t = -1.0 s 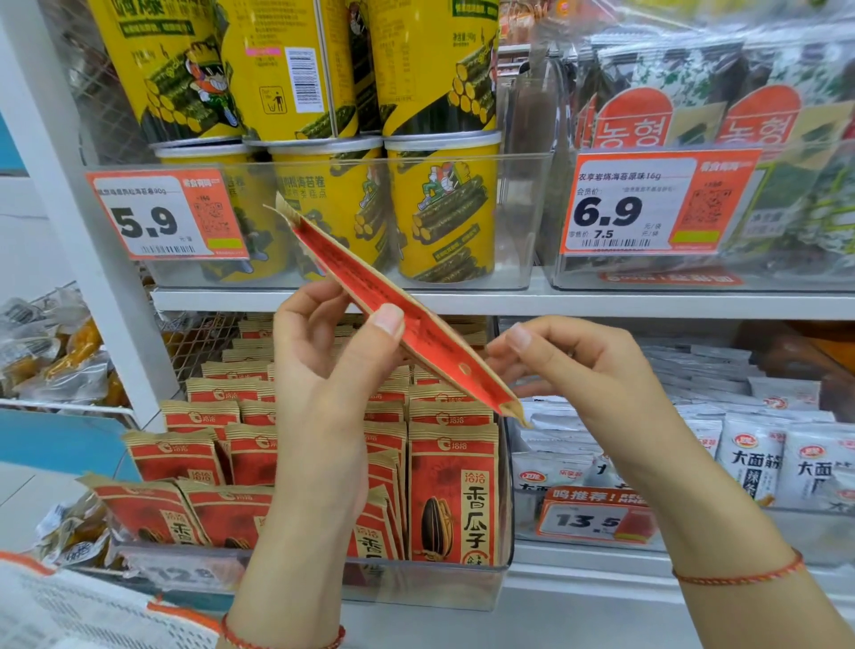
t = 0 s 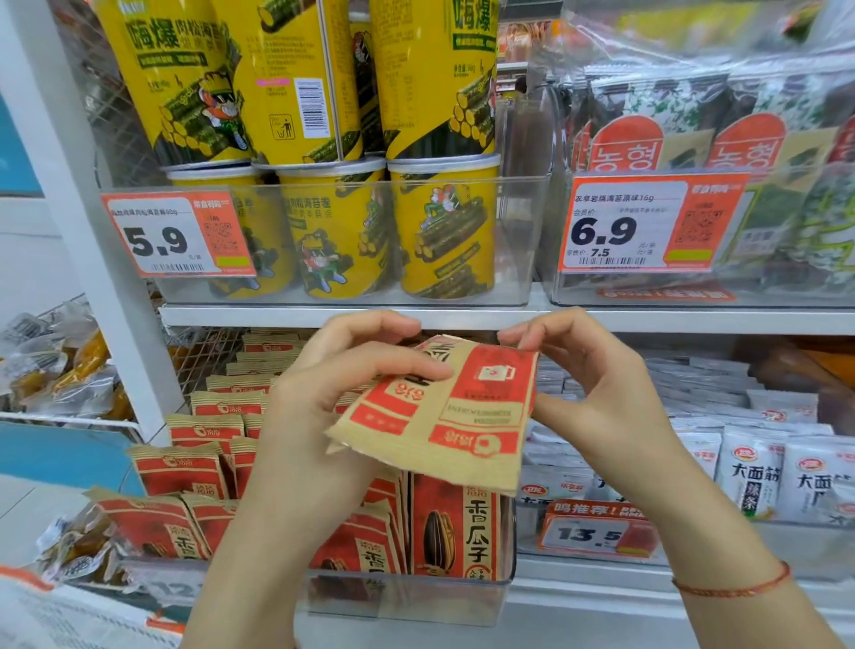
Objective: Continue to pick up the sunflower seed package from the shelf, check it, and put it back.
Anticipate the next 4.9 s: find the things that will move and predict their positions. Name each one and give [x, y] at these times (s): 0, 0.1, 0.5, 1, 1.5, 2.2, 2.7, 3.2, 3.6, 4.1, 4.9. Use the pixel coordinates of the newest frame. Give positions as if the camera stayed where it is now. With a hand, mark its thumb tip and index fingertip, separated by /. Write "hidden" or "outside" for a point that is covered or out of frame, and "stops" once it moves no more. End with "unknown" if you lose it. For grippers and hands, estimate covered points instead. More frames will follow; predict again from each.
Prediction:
red and tan sunflower seed packet: [448, 401] [454, 414] [432, 367] [448, 414] [457, 507] [452, 535] [443, 553] [436, 519] [426, 550] [426, 545] [452, 510]
left hand: [438, 393]/[453, 359] [446, 403]/[456, 368] [441, 380]/[436, 340] [433, 412]/[439, 370] [448, 463]/[429, 470] [449, 463]/[427, 471] [380, 459]/[365, 384] [397, 489]/[366, 417] [332, 508]/[295, 419] [222, 517]/[180, 446] [215, 555]/[202, 533]
right hand: [501, 383]/[518, 353] [497, 385]/[521, 356] [474, 400]/[491, 351] [465, 449]/[463, 403] [458, 481]/[475, 475] [448, 481]/[463, 473] [410, 485]/[415, 451] [425, 482]/[453, 421] [405, 511]/[432, 424] [385, 551]/[405, 459] [426, 566]/[418, 555]

